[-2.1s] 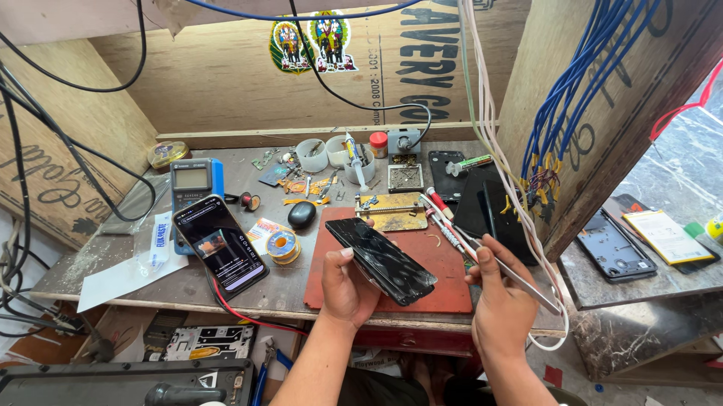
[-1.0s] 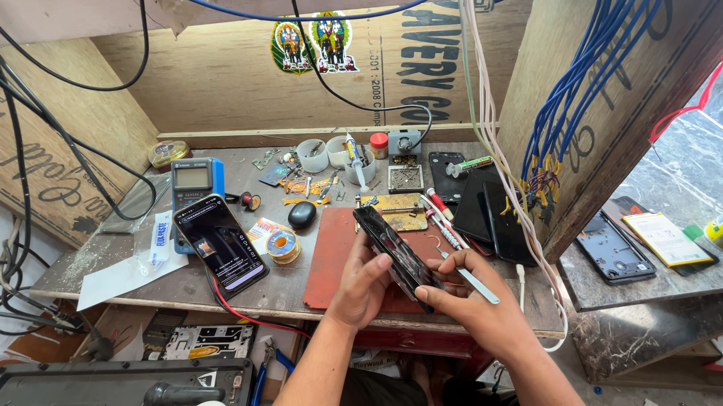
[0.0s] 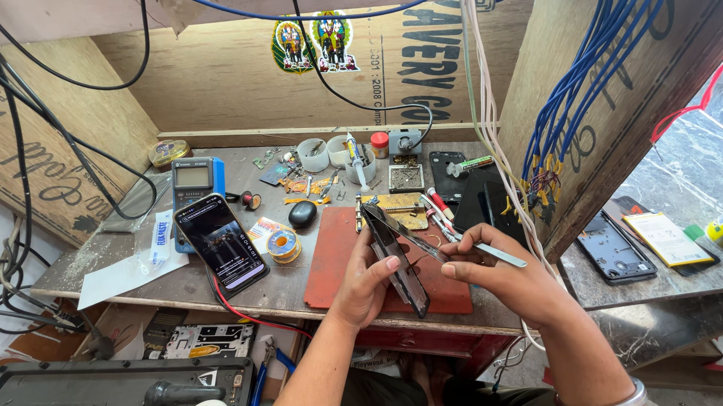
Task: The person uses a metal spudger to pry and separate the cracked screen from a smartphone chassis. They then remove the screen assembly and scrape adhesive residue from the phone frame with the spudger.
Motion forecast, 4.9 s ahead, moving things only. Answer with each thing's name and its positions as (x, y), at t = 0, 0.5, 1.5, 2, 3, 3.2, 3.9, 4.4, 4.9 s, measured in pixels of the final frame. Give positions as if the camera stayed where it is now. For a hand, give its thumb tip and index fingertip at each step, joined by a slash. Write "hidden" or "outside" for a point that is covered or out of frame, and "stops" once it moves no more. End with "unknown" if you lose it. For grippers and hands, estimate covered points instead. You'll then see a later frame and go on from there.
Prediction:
smartphone chassis frame: (394, 262) (394, 261) (391, 265) (390, 267) (385, 277) (386, 279) (386, 283) (366, 270) (356, 263)
cracked phone screen assembly: (409, 236) (413, 233) (416, 222) (430, 216) (469, 230) (486, 238) (502, 256) (476, 278) (492, 303)
metal tweezer-style spudger: (493, 251) (499, 242) (513, 216) (538, 207) (591, 227) (612, 229) (626, 256) (582, 326) (609, 386)
left hand: (394, 260)/(393, 216) (392, 261)/(392, 221) (386, 261)/(393, 229) (379, 262)/(398, 226) (374, 271)/(416, 239) (378, 275)/(424, 245) (378, 281)/(422, 259) (343, 264)/(401, 234) (331, 253)/(379, 216)
right hand: (452, 268)/(463, 255) (457, 259)/(466, 250) (467, 237)/(478, 227) (477, 218)/(497, 213) (537, 235)/(546, 237) (551, 232)/(562, 236) (584, 252)/(580, 261) (542, 299)/(517, 278) (557, 333)/(518, 317)

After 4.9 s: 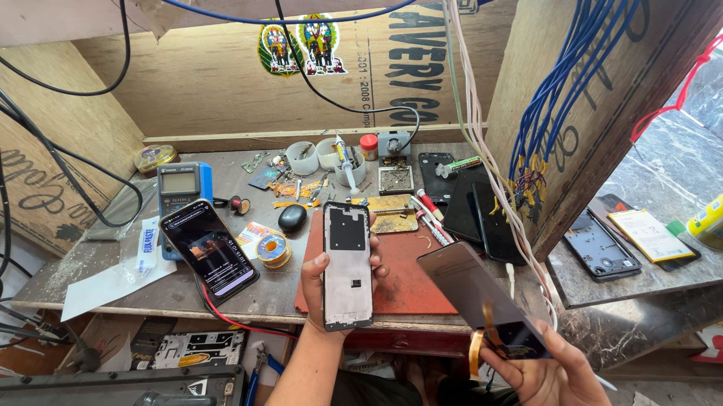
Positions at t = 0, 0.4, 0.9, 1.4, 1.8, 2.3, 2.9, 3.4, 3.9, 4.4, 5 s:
cracked phone screen assembly: (483, 302) (494, 315) (496, 328) (489, 326) (490, 319) (487, 315) (486, 315) (485, 300) (479, 281) (477, 283) (484, 303)
metal tweezer-style spudger: (599, 381) hidden hidden hidden hidden hidden hidden hidden (516, 366) (516, 369) (526, 387)
right hand: (547, 331)/(508, 316) (551, 352)/(499, 327) (557, 363)/(502, 329) (555, 360)/(494, 326) (552, 356)/(487, 332) (545, 359)/(482, 337) (545, 360)/(487, 328) (544, 348)/(489, 323) (534, 325)/(482, 300) (532, 329)/(482, 303) (534, 347)/(493, 327)

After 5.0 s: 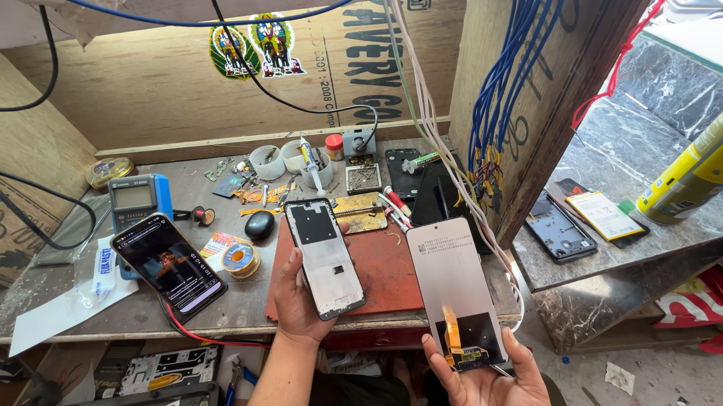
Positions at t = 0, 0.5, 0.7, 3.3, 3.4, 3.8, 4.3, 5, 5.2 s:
smartphone chassis frame: (324, 257) (326, 255) (334, 250) hidden hidden hidden (338, 243) stops
cracked phone screen assembly: (456, 293) (456, 294) (459, 296) hidden hidden hidden hidden (317, 265) (321, 270)
metal tweezer-style spudger: (500, 371) (500, 372) (504, 373) hidden hidden hidden hidden (395, 261) (391, 265)
right hand: (506, 332)/(467, 316) (506, 331)/(468, 315) (510, 333)/(473, 312) (383, 187)/(356, 171) (384, 184)/(357, 168) (389, 177)/(361, 160) (380, 202)/(367, 173) (372, 257)/(386, 249) (367, 258)/(382, 249)

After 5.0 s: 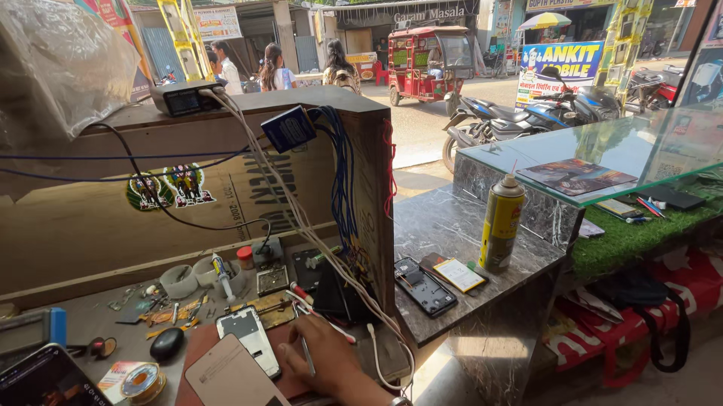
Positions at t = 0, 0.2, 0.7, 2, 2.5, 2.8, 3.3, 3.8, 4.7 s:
metal tweezer-style spudger: (306, 350) (303, 355) (305, 347) (319, 333) (321, 332) (322, 334) (321, 340) (325, 361) (316, 370)
left hand: (242, 364)/(225, 346) (242, 386)/(224, 368) outside/(212, 391) outside unknown
right hand: (283, 350)/(297, 340) (278, 353)/(293, 341) (278, 344)/(295, 337) (291, 331)/(304, 328) (295, 330)/(307, 329) (295, 329)/(305, 327) (301, 336)/(308, 335) (305, 366)/(311, 357) (297, 377)/(304, 367)

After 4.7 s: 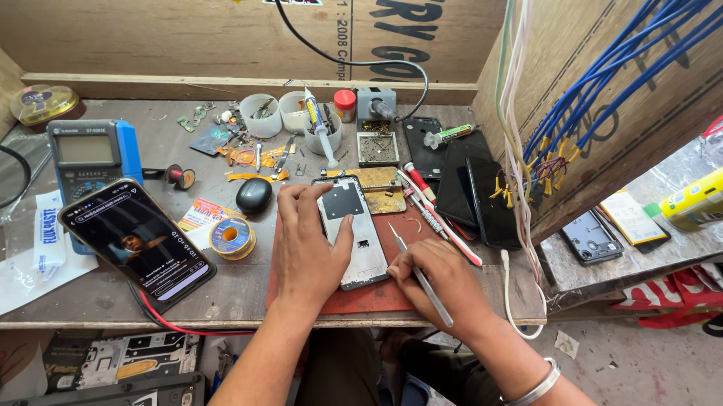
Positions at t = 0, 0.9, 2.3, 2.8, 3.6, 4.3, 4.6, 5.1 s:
smartphone chassis frame: (355, 231) (355, 234) (352, 250) (296, 241) (294, 258) (313, 259) (307, 258) (305, 259)
metal tweezer-style spudger: (421, 277) (470, 247) (436, 280) (496, 277) (453, 290) (449, 278) (368, 362) hidden
left hand: (347, 221)/(325, 184) (342, 226)/(341, 192) (297, 202)/(369, 192) (243, 203)/(304, 180) (278, 202)/(328, 195) (299, 202)/(352, 215) (291, 203)/(345, 209) (289, 203)/(345, 210)
right hand: (397, 276)/(409, 271) (430, 238)/(449, 241) (393, 272)/(419, 270) (455, 268)/(476, 263) (431, 276)/(425, 265) (464, 303)/(463, 283) (408, 373)/(400, 348) (426, 340)/(423, 317)

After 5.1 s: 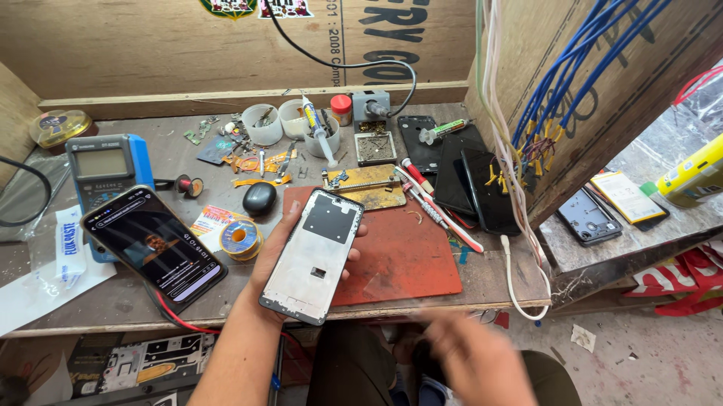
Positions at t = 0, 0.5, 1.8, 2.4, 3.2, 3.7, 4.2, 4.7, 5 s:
smartphone chassis frame: (312, 256) (309, 255) (357, 312) (395, 255) (357, 308) (356, 318) (355, 318) (356, 319) (359, 325)
metal tweezer-style spudger: hidden hidden (456, 229) (478, 224) (487, 251) (461, 273) (455, 275) (454, 280) (466, 281)
left hand: (293, 204)/(347, 207) (290, 204)/(344, 206) (369, 247)/(403, 279) (336, 267)/(346, 224) (396, 330)/(335, 272) (398, 337)/(330, 288) (398, 334)/(333, 290) (398, 338)/(332, 293) (399, 346)/(335, 299)
right hand: (434, 330)/(430, 308) (435, 337)/(419, 311) (428, 257)/(424, 253) (456, 236)/(444, 242) (484, 236)/(446, 256) (419, 267)/(419, 265) stops

